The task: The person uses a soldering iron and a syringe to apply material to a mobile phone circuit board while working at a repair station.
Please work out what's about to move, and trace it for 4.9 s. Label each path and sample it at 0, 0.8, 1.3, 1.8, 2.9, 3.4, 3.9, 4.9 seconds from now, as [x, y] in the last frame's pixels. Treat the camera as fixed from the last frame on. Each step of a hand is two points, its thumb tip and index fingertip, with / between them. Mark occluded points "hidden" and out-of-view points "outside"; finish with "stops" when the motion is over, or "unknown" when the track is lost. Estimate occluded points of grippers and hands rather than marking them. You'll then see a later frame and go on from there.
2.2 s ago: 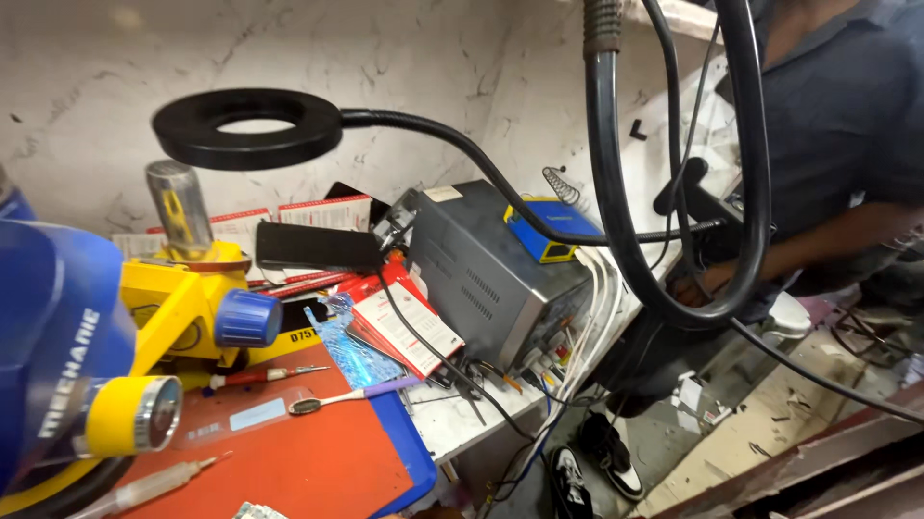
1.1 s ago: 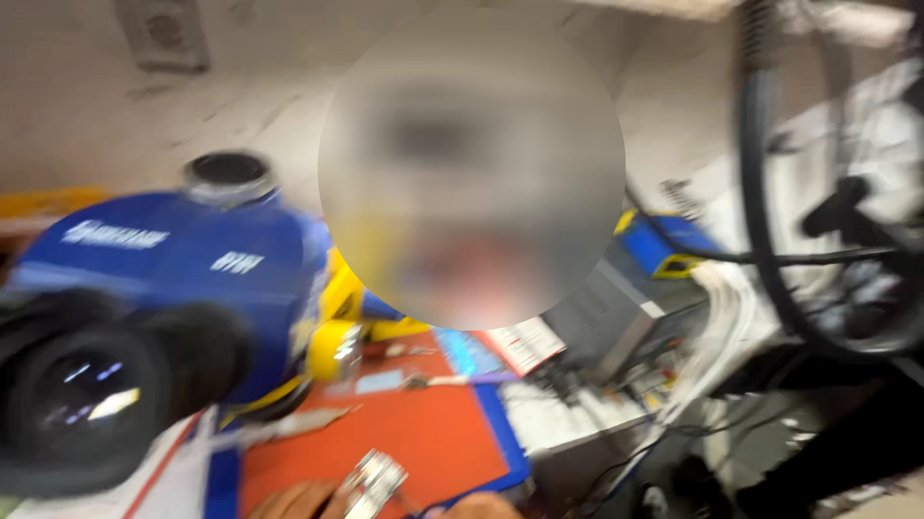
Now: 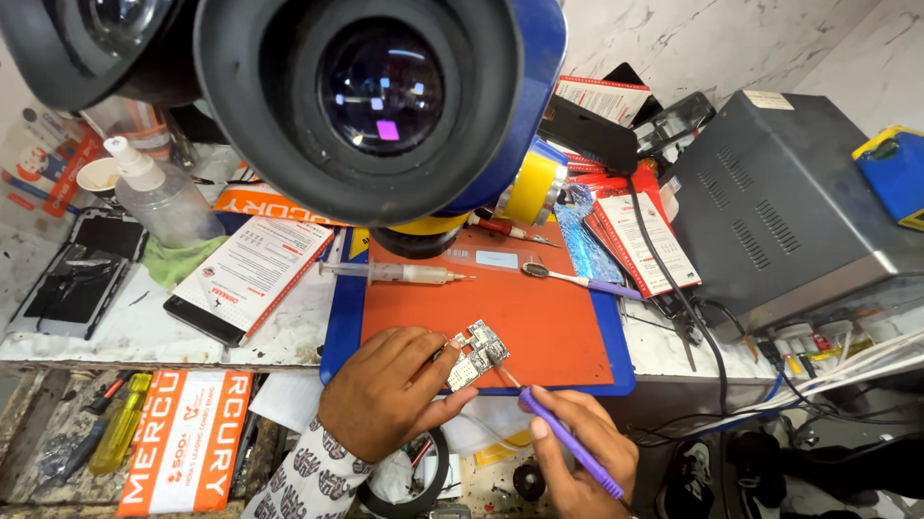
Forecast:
phone circuit board: [474, 356] [472, 354] hidden hidden [472, 353] [473, 352] [471, 351] [449, 362]
purple-handled blade tool: [563, 435] [564, 432] [559, 430] [561, 431] [556, 432] [560, 431] [556, 433] [511, 410]
right hand: [536, 420]/[538, 389] [538, 420]/[537, 389] [536, 417]/[535, 387] [537, 418]/[535, 388] [533, 420]/[532, 388] [535, 420]/[535, 389] [535, 420]/[533, 389] [530, 434]/[525, 407]

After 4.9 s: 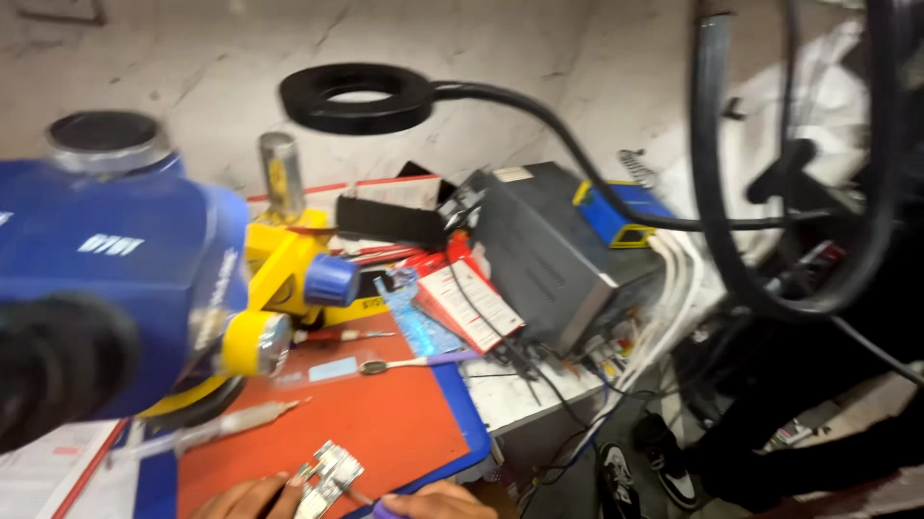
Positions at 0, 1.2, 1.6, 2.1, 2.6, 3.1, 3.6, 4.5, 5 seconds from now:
phone circuit board: [326, 480] outside outside [284, 514] [287, 504] [291, 496] [286, 498] [290, 495] [300, 488]
purple-handled blade tool: [381, 509] outside outside outside outside outside [431, 491] [402, 419] [407, 424]
left hand: [287, 500]/[294, 479] outside outside outside/[252, 513] outside/[254, 495] outside/[259, 486] outside/[256, 490] outside/[290, 468] outside/[291, 475]
right hand: outside/[395, 499] outside/[391, 493] outside/[390, 498] outside/[388, 504] outside/[387, 518] outside [419, 501]/[401, 477] [409, 434]/[389, 421] [413, 440]/[392, 429]

